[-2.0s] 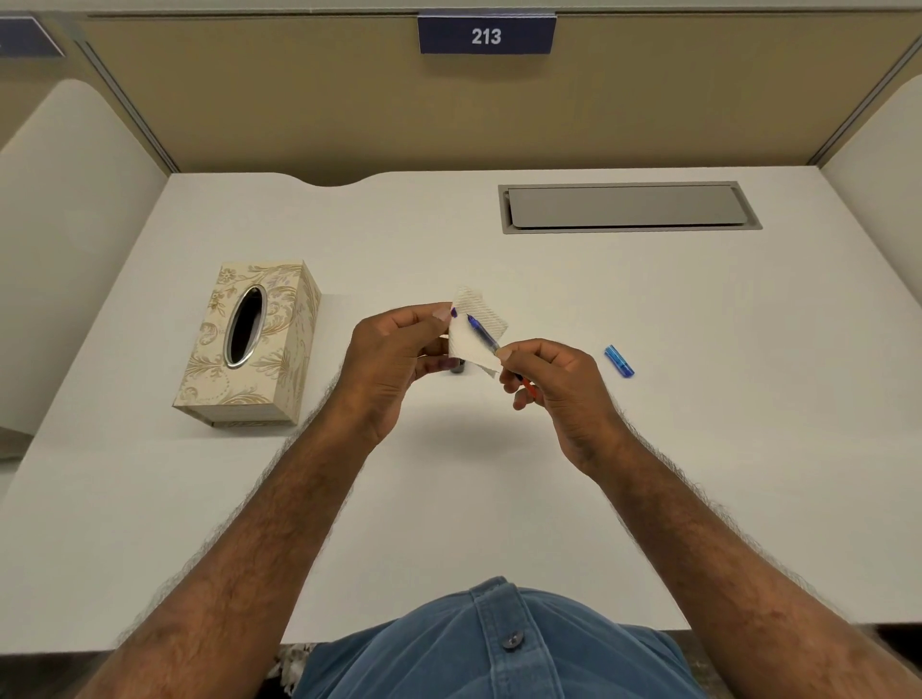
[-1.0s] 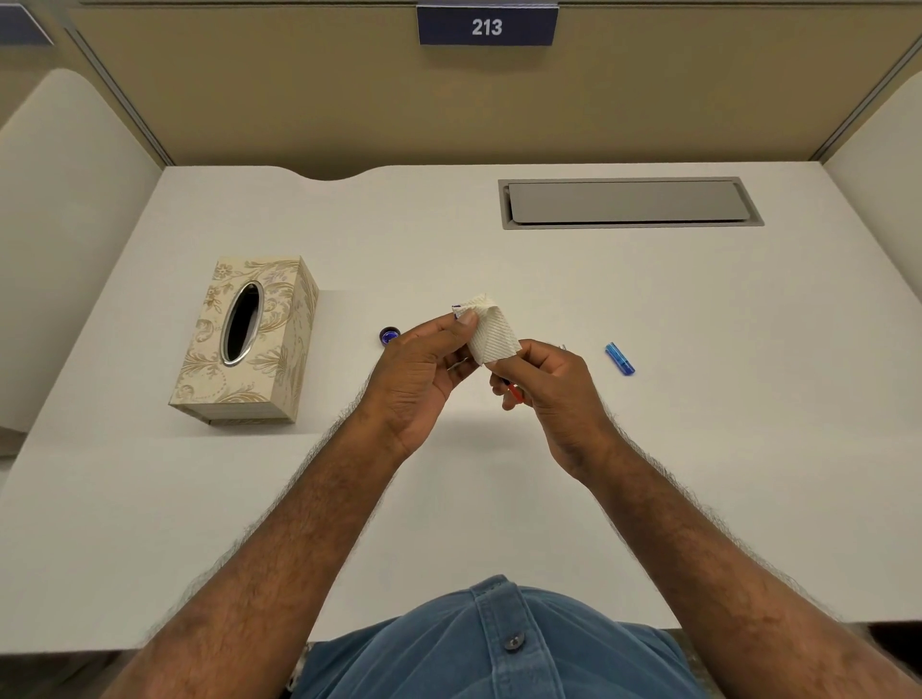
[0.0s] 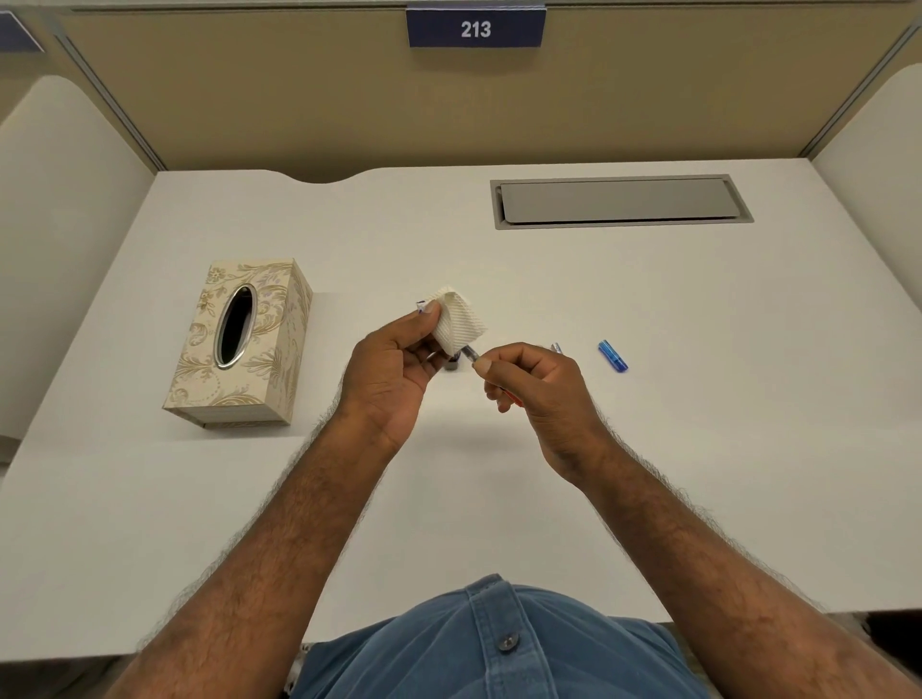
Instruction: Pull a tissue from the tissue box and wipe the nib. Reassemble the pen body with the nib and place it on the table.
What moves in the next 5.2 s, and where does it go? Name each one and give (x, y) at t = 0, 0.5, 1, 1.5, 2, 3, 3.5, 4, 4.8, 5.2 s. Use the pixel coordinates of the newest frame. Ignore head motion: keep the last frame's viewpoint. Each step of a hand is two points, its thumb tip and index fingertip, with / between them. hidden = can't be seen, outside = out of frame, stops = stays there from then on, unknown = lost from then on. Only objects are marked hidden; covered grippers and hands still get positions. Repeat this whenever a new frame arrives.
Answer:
white tissue: (455, 321) (417, 338) (476, 378) (489, 380) (476, 379) (481, 361) (501, 369) (512, 380) stops
blue pen nib section with ink converter: (470, 353) (492, 334) (505, 330) (509, 337) (498, 339) (493, 317) (513, 322) (522, 329) (532, 323) (537, 322)
blue and silver pen barrel: (556, 347) (556, 347) (556, 347) (556, 347) (556, 347) (570, 372) (585, 375) (569, 368) (574, 364) (577, 365)
left hand: (434, 316)/(447, 310) (408, 334)/(421, 306) (497, 339)/(503, 338) (515, 336)/(518, 346) (503, 336)/(504, 344) (499, 316)/(497, 320) (522, 324)/(520, 329) (535, 333)/(533, 338) (531, 334)/(539, 335) (536, 334)/(544, 335)
right hand: (482, 366)/(478, 372) (508, 357)/(503, 364) (522, 352)/(514, 362) (547, 356)/(532, 365) (570, 367)/(584, 369) (579, 388)/(580, 386) (593, 391)/(593, 389) (578, 385)/(579, 383) stops

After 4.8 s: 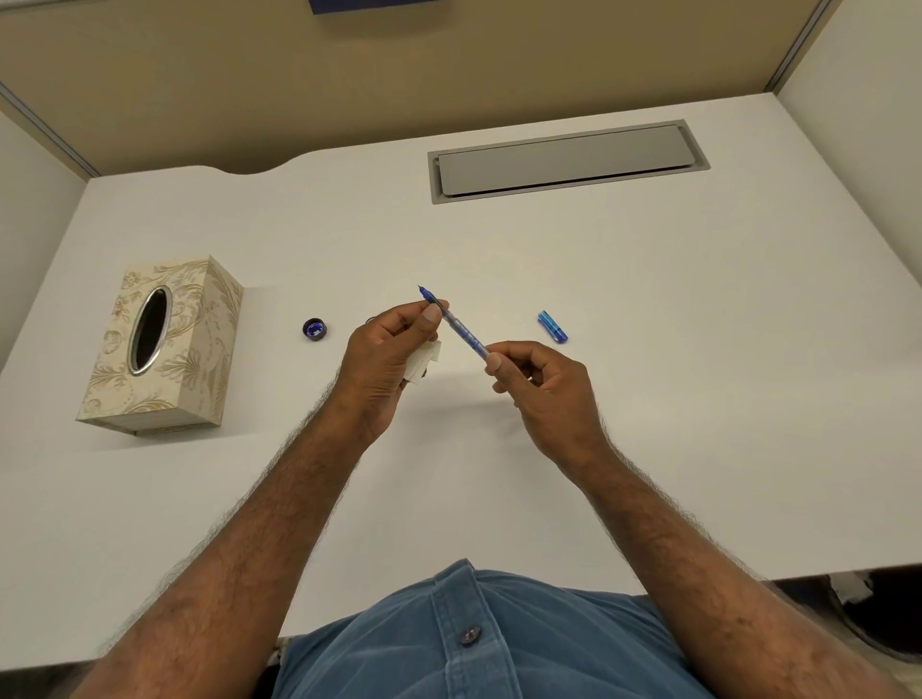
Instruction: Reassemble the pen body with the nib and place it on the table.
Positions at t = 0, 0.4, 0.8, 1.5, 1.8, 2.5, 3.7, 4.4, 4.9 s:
right hand: (497, 354)/(491, 351) (494, 360)/(493, 357) (497, 361)/(494, 360) (493, 360)/(493, 360) (489, 364)/(494, 365) (493, 364)/(494, 369) (491, 365)/(496, 358) (493, 361)/(495, 359) (483, 368)/(491, 365)

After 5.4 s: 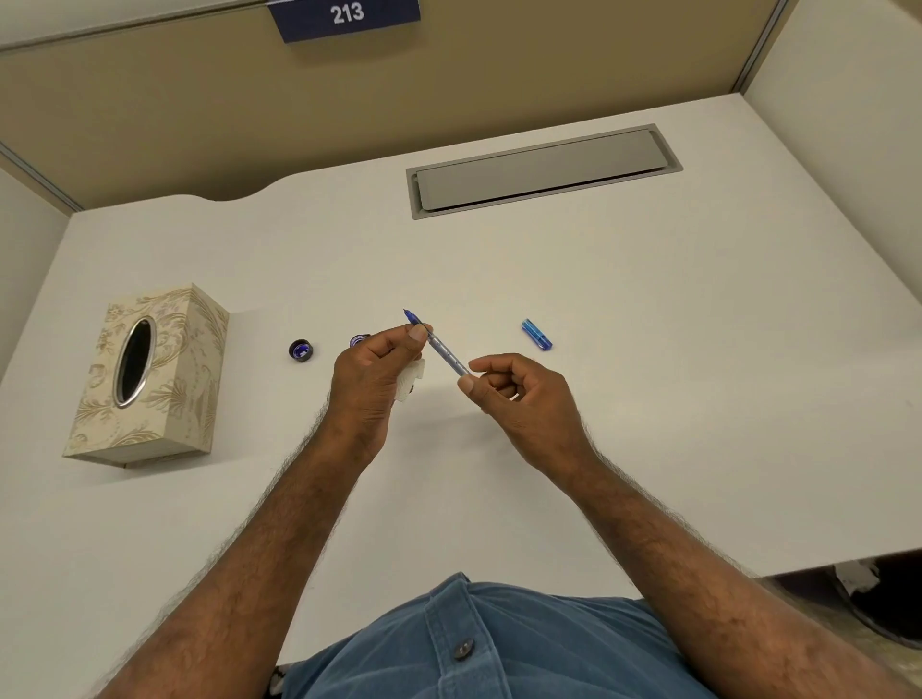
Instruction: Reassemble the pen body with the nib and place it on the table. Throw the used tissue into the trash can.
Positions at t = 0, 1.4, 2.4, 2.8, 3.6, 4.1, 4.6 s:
white tissue: (408, 379) (415, 384) (434, 391) (429, 405) (417, 421) (411, 418) (402, 443)
blue pen nib section with ink converter: (415, 321) (422, 329) (452, 340) (475, 337) stops
blue and silver pen barrel: (451, 360) (453, 367) (471, 377) (485, 361) (480, 356) (478, 367) (478, 367)
left hand: (417, 331)/(429, 333) (421, 340)/(436, 341) (443, 349)/(452, 352) (433, 367)/(446, 370) (418, 384)/(429, 386) (408, 404)/(417, 374) (401, 443)/(380, 392)
right hand: (469, 377)/(474, 369) (473, 386)/(470, 383) (477, 378)/(478, 378) (492, 368)/(489, 371) (485, 359)/(491, 371) (468, 376)/(481, 366) (414, 424)/(412, 414)

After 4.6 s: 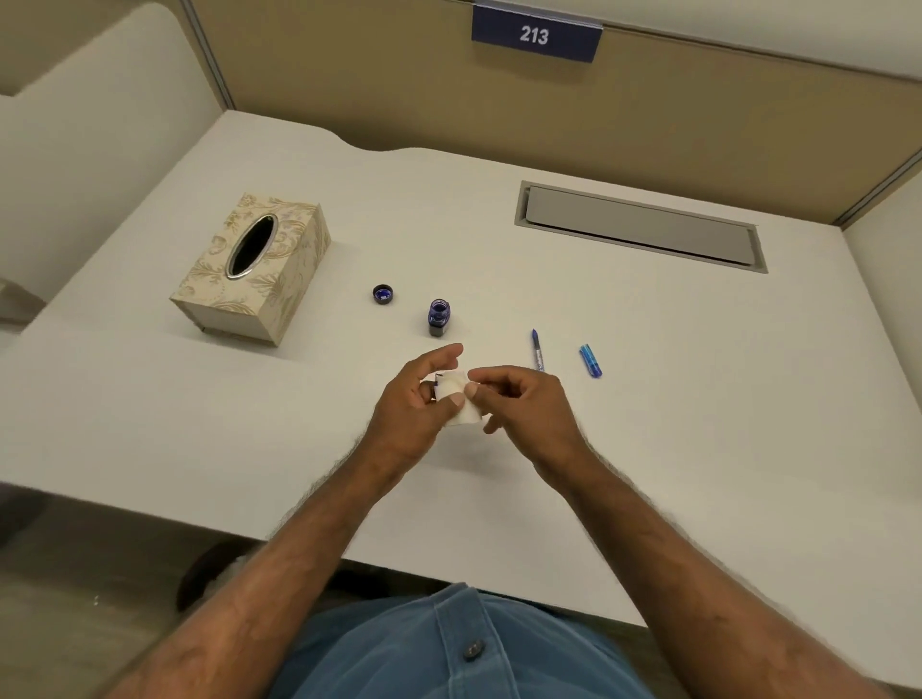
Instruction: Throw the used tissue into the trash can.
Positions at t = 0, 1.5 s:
white tissue: (458, 398) (74, 620)
left hand: (460, 396)/(457, 349) (10, 690)/outside
right hand: (475, 386)/(474, 378) (88, 604)/(79, 593)

